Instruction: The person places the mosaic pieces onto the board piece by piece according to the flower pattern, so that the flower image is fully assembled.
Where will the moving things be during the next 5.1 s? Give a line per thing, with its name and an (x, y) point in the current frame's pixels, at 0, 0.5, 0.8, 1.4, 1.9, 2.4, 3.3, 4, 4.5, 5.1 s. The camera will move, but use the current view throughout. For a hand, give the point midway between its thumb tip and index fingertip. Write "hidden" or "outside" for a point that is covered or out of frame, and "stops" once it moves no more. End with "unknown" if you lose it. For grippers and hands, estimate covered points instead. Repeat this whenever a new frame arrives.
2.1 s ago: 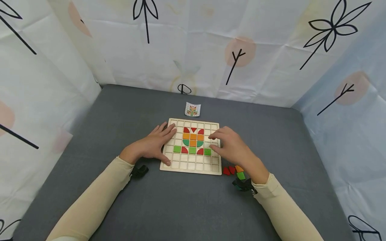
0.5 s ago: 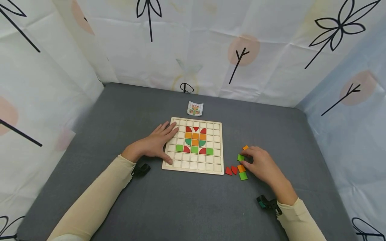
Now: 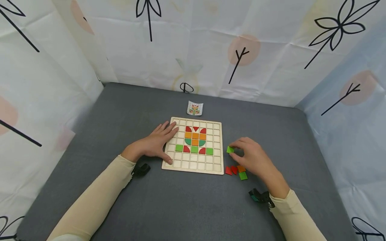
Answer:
green square tile: (230, 149) (202, 152) (195, 155) stops
orange square tile: (246, 148) (246, 148) (246, 148) (246, 148) (246, 148) (246, 149) (238, 145) (212, 153) (203, 157) (202, 158)
right hand: (230, 153) (200, 156) (193, 158) (198, 156) (238, 142) (247, 150) (238, 148) (212, 156) (202, 159) (208, 156)

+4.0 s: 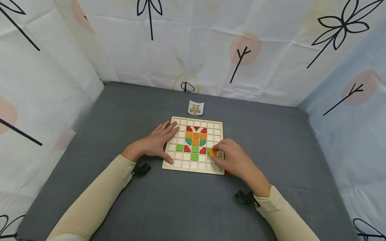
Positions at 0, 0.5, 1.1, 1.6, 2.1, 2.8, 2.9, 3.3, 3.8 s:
orange square tile: (213, 153) (203, 157) stops
red quarter-circle tile: (235, 170) (235, 170) (235, 170) (235, 170) (235, 170) (235, 169) (234, 167) (220, 162) (211, 161)
right hand: (212, 156) (203, 159) (209, 156) (234, 160) (233, 171) (233, 170) (232, 168) (217, 164) (209, 163)

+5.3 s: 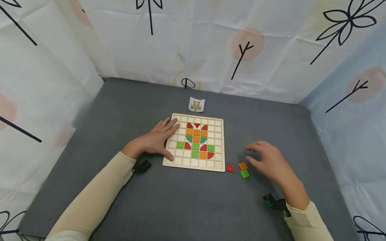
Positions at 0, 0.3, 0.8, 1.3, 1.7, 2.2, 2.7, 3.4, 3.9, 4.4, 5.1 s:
orange square tile: (243, 166) (243, 165) (238, 160) (196, 152) (188, 153) stops
red quarter-circle tile: (230, 169) (230, 169) (230, 169) (230, 169) (230, 169) (230, 169) (230, 169) (230, 164) (234, 163) (216, 153) (193, 148)
right hand: (245, 156) (243, 168) (235, 163) (193, 155) (186, 155) (192, 151) (232, 159) (230, 167) (232, 165) (215, 154) (192, 151)

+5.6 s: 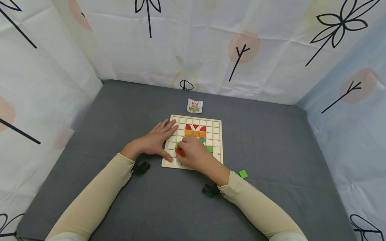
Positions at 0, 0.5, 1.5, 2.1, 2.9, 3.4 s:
green square tile: (243, 174) (243, 174) (243, 174) (242, 172) (207, 161) (195, 161)
right hand: (177, 153) (178, 154) (244, 176) (240, 175) (205, 164) (193, 164)

